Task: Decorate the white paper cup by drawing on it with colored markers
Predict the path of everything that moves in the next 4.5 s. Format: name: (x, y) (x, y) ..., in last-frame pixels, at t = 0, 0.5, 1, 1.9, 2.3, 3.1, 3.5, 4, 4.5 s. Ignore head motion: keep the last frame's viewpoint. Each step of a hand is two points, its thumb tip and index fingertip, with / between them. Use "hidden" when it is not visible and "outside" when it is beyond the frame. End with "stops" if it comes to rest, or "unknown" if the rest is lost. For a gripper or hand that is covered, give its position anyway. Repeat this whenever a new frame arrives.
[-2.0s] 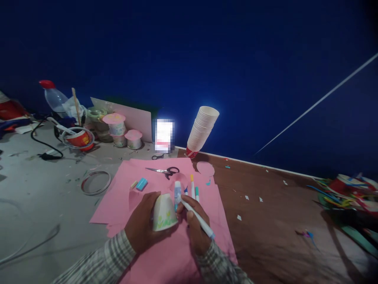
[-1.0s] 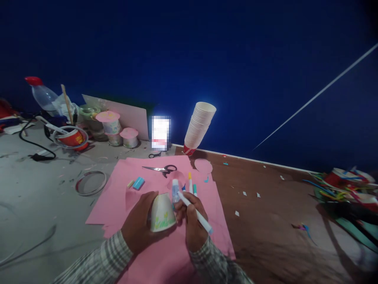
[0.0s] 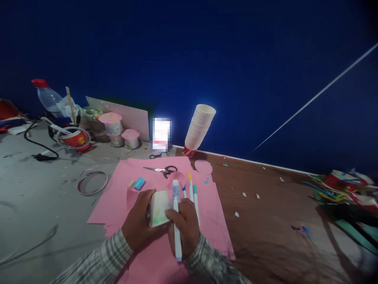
light blue marker: (177, 230) (188, 217) (189, 217) (188, 219) (186, 219) (185, 222) (190, 218) (188, 219) (188, 223)
right hand: (172, 217)/(166, 211) (183, 211)/(175, 205) (181, 209)/(174, 208) (182, 209)/(175, 209) (178, 210)/(172, 208) (178, 214)/(171, 213) (183, 210)/(176, 209) (181, 211)/(175, 210) (180, 215)/(174, 212)

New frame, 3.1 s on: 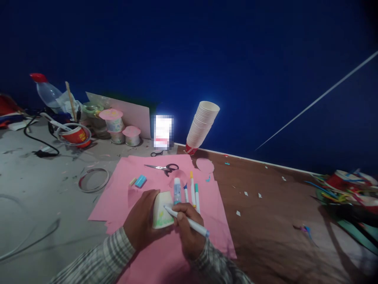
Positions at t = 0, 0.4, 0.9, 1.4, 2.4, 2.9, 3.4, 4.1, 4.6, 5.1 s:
left hand: (172, 226)/(164, 193) (173, 227)/(164, 194) (173, 227)/(163, 194) (172, 227)/(164, 195) (172, 227)/(164, 194) (172, 231)/(162, 192) (171, 232)/(161, 191) (171, 231)/(161, 192) (170, 228)/(157, 189) (168, 233)/(155, 188)
right hand: (179, 213)/(173, 212) (184, 209)/(178, 208) (183, 210)/(176, 209) (181, 214)/(175, 211) (177, 215)/(171, 214) (184, 212)/(177, 212) (180, 217)/(174, 216) (186, 216)/(181, 207) (183, 214)/(180, 199) (178, 215)/(173, 207)

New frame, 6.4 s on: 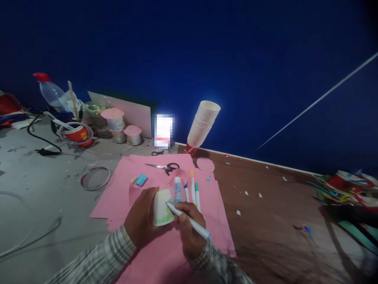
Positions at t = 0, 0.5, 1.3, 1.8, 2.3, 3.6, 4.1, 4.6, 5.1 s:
light blue marker: (188, 221) (188, 221) (185, 228) (188, 227) (190, 229) (189, 224) (185, 222) (189, 221) (186, 229)
right hand: (180, 214)/(176, 207) (179, 213)/(174, 209) (175, 219)/(170, 215) (178, 218)/(173, 215) (179, 218)/(173, 217) (180, 216)/(174, 214) (176, 213)/(171, 211) (181, 212)/(175, 210) (177, 219)/(172, 218)

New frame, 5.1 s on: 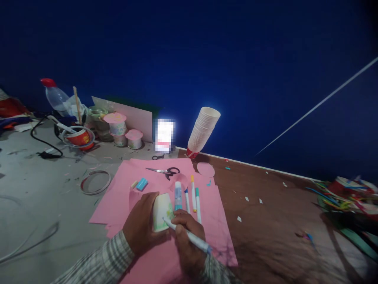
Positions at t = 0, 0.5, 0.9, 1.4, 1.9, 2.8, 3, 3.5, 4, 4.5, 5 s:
light blue marker: (187, 235) (190, 229) (191, 224) (188, 224) (190, 221) (189, 219) (189, 219) (188, 222) stops
right hand: (178, 225)/(173, 223) (179, 219)/(174, 215) (182, 217)/(177, 213) (179, 215)/(174, 212) (181, 212)/(176, 211) (181, 211)/(175, 211) (181, 210)/(175, 210) (179, 214)/(174, 212) stops

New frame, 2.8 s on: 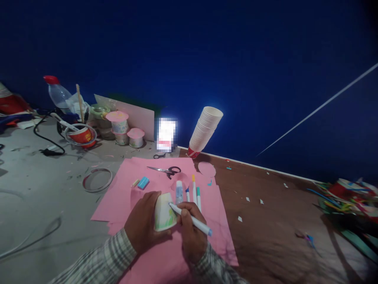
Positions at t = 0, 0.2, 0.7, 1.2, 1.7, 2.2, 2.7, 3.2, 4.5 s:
light blue marker: (191, 219) (191, 218) (189, 221) (191, 219) (190, 221) (191, 222) (203, 216) (211, 216) (231, 222)
left hand: (173, 233)/(164, 193) (173, 232)/(164, 194) (172, 231)/(164, 193) (173, 232)/(164, 193) (173, 233)/(164, 192) (173, 232)/(164, 193) (173, 229)/(164, 194) (174, 229)/(164, 194) (138, 204)/(140, 186)
right hand: (183, 210)/(177, 210) (183, 209)/(177, 209) (181, 213)/(175, 211) (182, 211)/(176, 211) (181, 213)/(176, 211) (183, 213)/(177, 212) (201, 208)/(193, 195) (198, 202)/(195, 191) (216, 210)/(212, 192)

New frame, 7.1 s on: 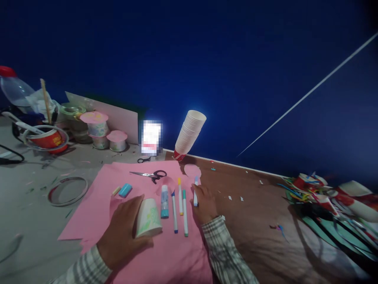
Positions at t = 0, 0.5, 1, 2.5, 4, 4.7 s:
white paper cup with drawings: (148, 219) (152, 222) (152, 224) hidden (125, 226) (137, 215)
light blue marker: (196, 196) (183, 192) stops
light blue marker cap: (196, 181) (185, 178) stops
yellow marker: (181, 200) (181, 201) (178, 194) (154, 232) (153, 232) (133, 244)
yellow marker cap: (180, 181) (180, 182) (177, 181) (144, 226) (58, 193) hidden
left hand: (152, 242)/(144, 196) (157, 243)/(151, 202) (157, 247)/(152, 203) (142, 237)/(148, 218) (49, 191)/(81, 190) (111, 192)/(117, 192)
right hand: (193, 200)/(190, 185) (183, 205)/(179, 196) (178, 199)/(178, 185) (155, 229)/(159, 234) (164, 229)/(156, 240) (153, 233)/(141, 223)

